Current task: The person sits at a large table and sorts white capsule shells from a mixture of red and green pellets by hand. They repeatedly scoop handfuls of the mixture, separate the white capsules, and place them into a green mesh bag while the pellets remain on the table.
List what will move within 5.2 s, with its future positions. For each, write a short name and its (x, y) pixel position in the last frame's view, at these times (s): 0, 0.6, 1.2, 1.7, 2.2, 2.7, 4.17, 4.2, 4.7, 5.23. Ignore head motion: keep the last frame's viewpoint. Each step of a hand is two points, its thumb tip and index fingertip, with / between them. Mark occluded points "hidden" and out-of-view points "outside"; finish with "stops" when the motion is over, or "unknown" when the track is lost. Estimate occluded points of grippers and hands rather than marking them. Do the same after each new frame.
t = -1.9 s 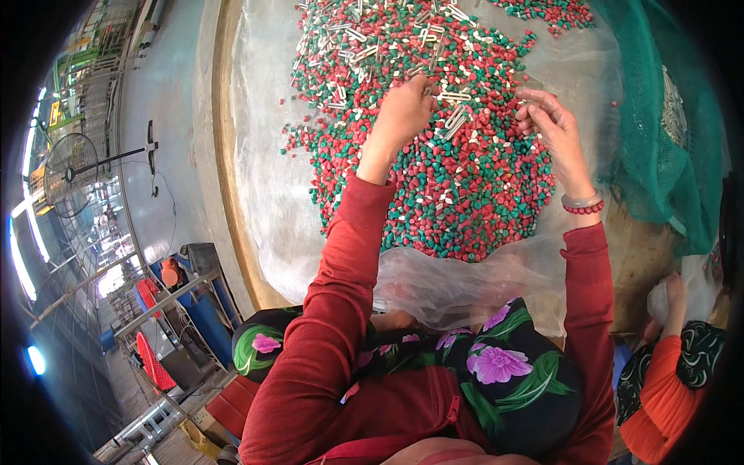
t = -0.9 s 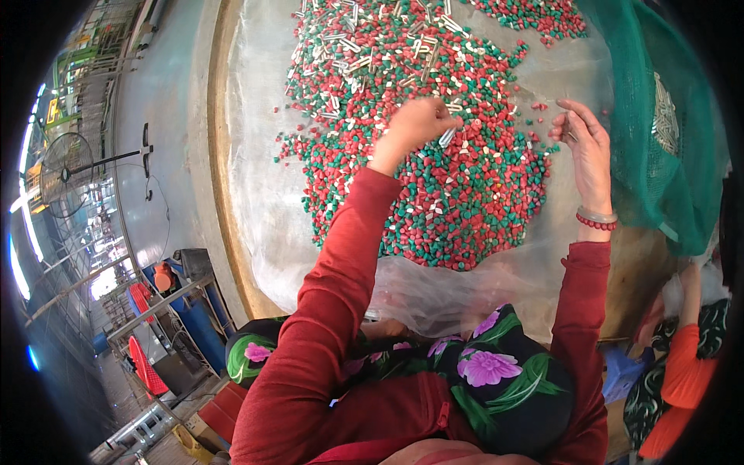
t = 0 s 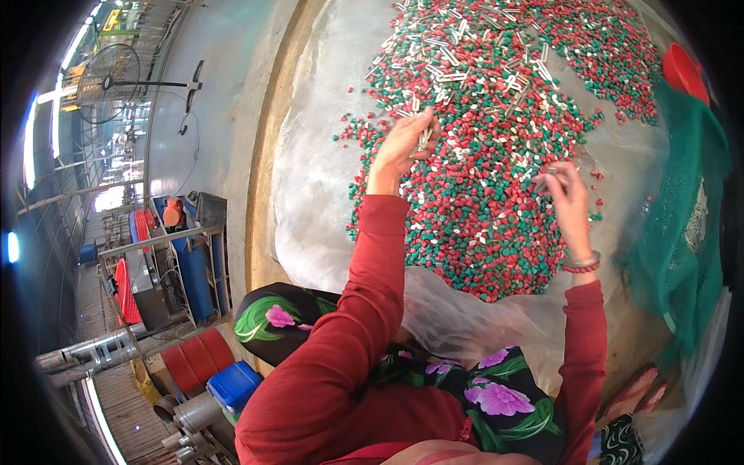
bunch of silver metal clips: hidden hidden hidden hidden hidden hidden (552, 205) (551, 204) (569, 187) (548, 201)
bunch of silver metal clips: hidden hidden hidden hidden hidden hidden hidden hidden (478, 169) (457, 175)
left hand: (427, 109)/(435, 127) (506, 181)/(508, 163) (424, 159)/(449, 138) (446, 274)/(452, 271) (437, 202)/(445, 190) (475, 247)/(494, 222) (503, 181)/(505, 149) (506, 193)/(513, 161) (472, 182)/(478, 179) (470, 159)/(466, 171)
right hand: (548, 175)/(548, 168) (576, 184)/(572, 178) (590, 210)/(598, 188) (484, 243)/(466, 230) (561, 198)/(556, 181) (551, 198)/(542, 186) (574, 187)/(553, 189) (572, 187)/(551, 189) (544, 177)/(550, 188) (525, 204)/(533, 205)

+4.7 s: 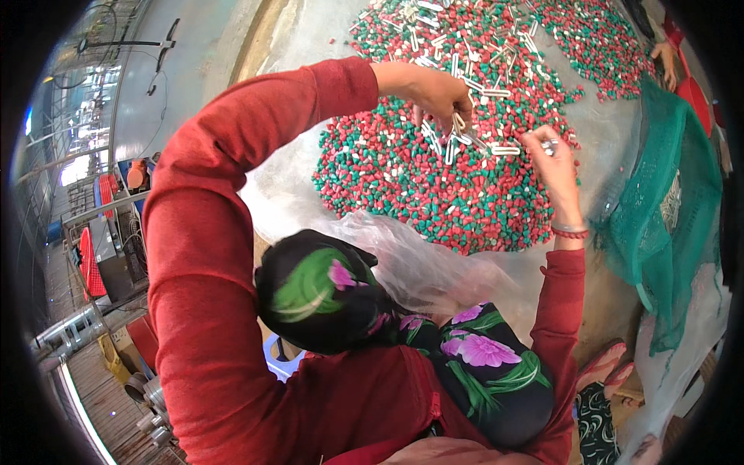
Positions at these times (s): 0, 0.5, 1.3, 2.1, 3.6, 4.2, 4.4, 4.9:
bunch of silver metal clips: (549, 148) (526, 161) (483, 140) hidden (476, 135) (533, 165) (514, 144) (508, 129)
bunch of silver metal clips: (459, 121) (437, 125) hidden hidden hidden (417, 103) (423, 102) (435, 101)
left hand: (453, 131)/(458, 130) (453, 110)/(447, 123) (461, 122)/(458, 126) (436, 104)/(434, 97) (449, 133)/(444, 130) (440, 83)/(433, 108) (446, 141)/(429, 141) (438, 114)/(436, 116)
right hand: (525, 135)/(529, 147) (503, 162)/(510, 164) (465, 147)/(463, 148) (487, 131)/(477, 132) (487, 140)/(486, 134) (535, 137)/(532, 147) (499, 146)/(495, 144) (492, 136)/(493, 137)

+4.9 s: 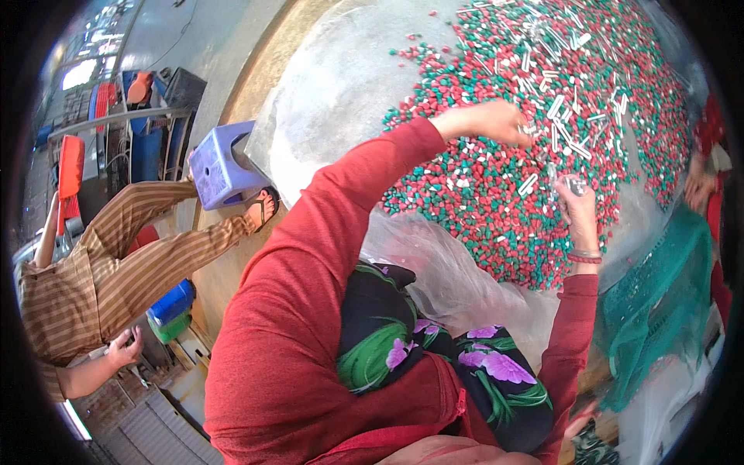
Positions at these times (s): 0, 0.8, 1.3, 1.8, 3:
bunch of silver metal clips: (575, 186) (531, 162) (584, 211) (568, 205) (586, 196)
bunch of silver metal clips: (525, 129) (547, 123) (561, 119) hidden (509, 122)
left hand: (525, 144)/(518, 142) (516, 191)/(511, 186) (557, 137)/(560, 133) (539, 146)/(550, 137) (525, 100)/(526, 125)
right hand: (559, 185)/(558, 185) (532, 165)/(536, 159) (594, 200)/(589, 191) (590, 200)/(577, 182) (578, 186)/(577, 184)

